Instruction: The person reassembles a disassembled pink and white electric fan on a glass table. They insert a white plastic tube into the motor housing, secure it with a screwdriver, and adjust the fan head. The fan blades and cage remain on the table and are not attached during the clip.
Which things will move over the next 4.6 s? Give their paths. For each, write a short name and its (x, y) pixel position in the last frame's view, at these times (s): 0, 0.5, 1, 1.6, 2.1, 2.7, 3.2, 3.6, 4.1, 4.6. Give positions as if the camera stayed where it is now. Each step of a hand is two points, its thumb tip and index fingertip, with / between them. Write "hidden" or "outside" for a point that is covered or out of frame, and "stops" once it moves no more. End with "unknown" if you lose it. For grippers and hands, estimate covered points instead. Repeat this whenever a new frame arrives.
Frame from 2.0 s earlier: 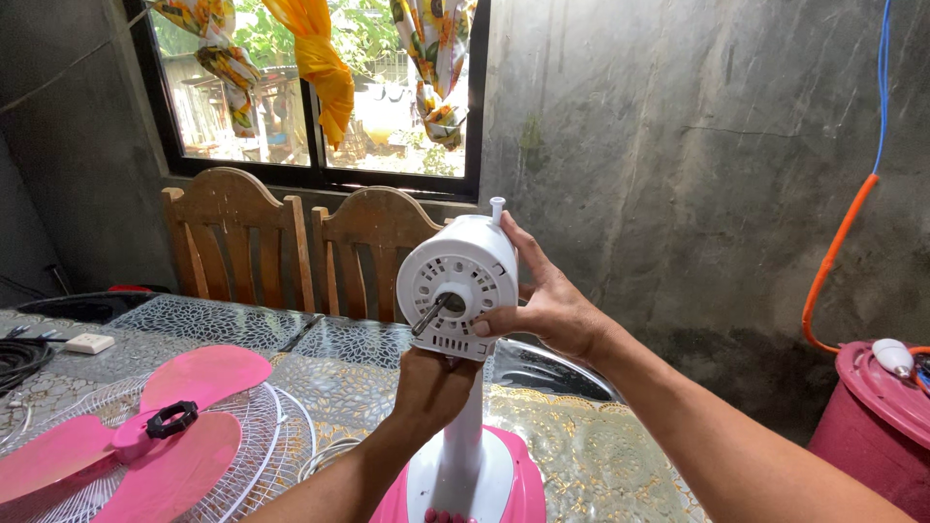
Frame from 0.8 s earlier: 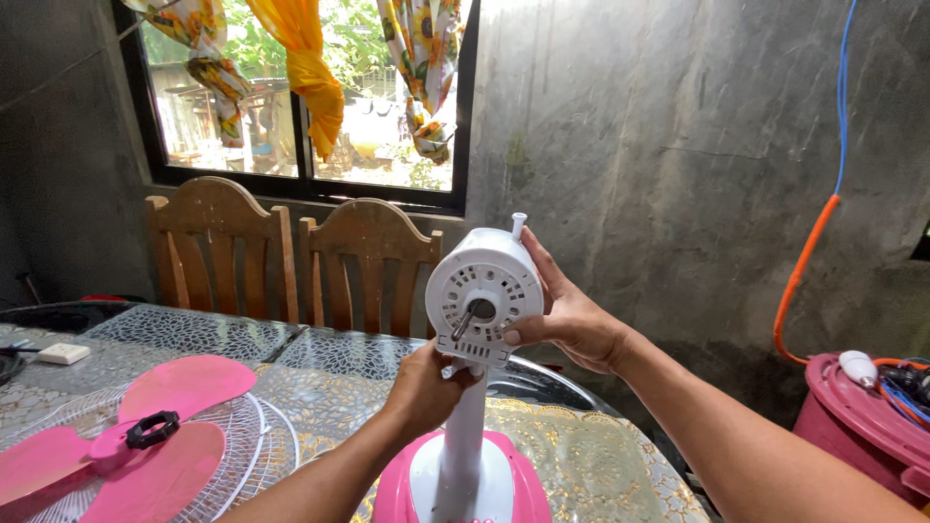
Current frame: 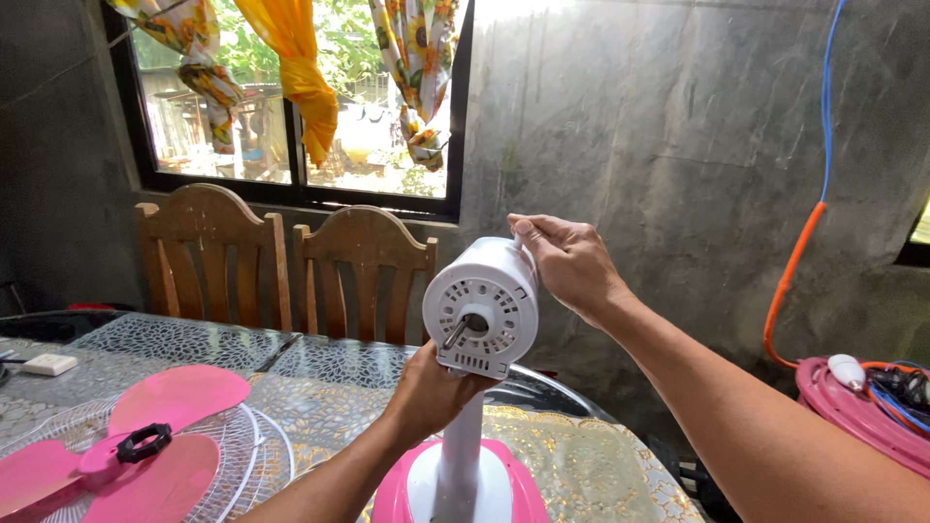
left hand: (500, 376)/(484, 355) (500, 373)/(486, 357) (497, 375)/(486, 359) (496, 377)/(483, 357) (497, 377)/(491, 363) (512, 366)/(500, 346) (509, 366)/(494, 340) (511, 371)/(500, 344) (510, 373)/(499, 353) (504, 374)/(497, 343)
right hand: (519, 222)/(509, 221) (527, 219)/(511, 222) (514, 227)/(510, 210) (502, 323)/(500, 239) (514, 316)/(483, 246) (517, 316)/(484, 245) (516, 312)/(468, 245) (521, 313)/(474, 245) (504, 302)/(505, 244) (471, 298)/(543, 267)

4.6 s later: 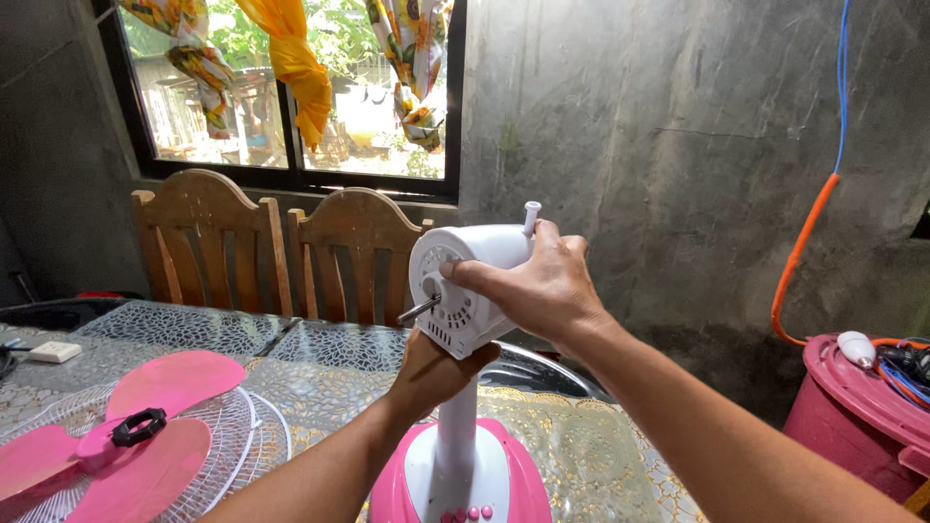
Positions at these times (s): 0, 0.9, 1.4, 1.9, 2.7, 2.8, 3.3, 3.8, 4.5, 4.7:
left hand: (493, 352)/(487, 322) (496, 351)/(476, 316) (494, 362)/(475, 329) (438, 304)/(445, 286) (436, 260)/(446, 247) (438, 258)/(438, 243) (444, 253)/(427, 233) (446, 255)/(432, 226) (450, 237)/(456, 220) (452, 238)/(452, 223)
right hand: (453, 274)/(529, 242) (500, 282)/(473, 205) (503, 289)/(478, 217) (493, 274)/(495, 220) (509, 262)/(512, 223) (525, 258)/(526, 232) (500, 305)/(489, 278) (503, 295)/(525, 251) stops

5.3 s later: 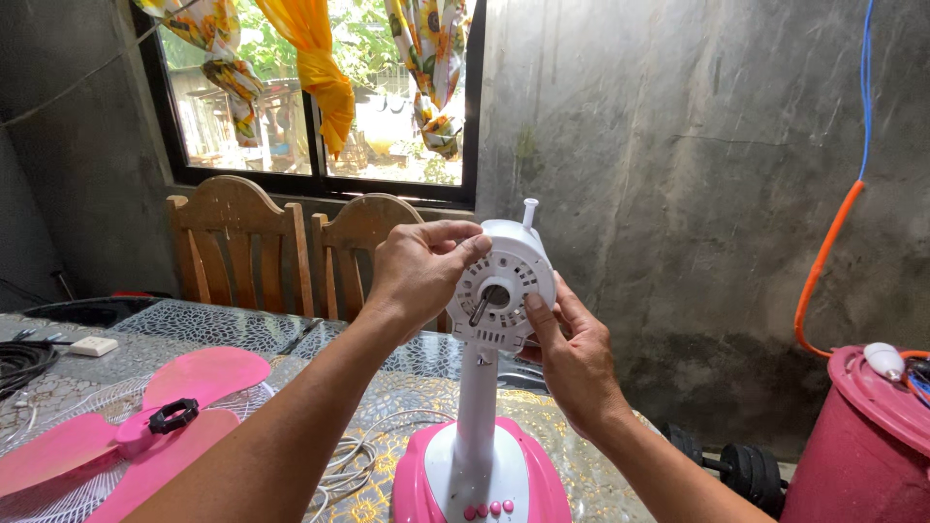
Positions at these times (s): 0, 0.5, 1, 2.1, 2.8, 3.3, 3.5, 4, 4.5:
left hand: (486, 244)/(480, 233) (484, 245)/(482, 236) (489, 248)/(481, 237) (363, 480)/(363, 471) outside outside outside outside outside
right hand: (531, 302)/(539, 271) (533, 299)/(540, 269) (534, 303)/(543, 274) outside/(454, 514) outside outside outside outside outside

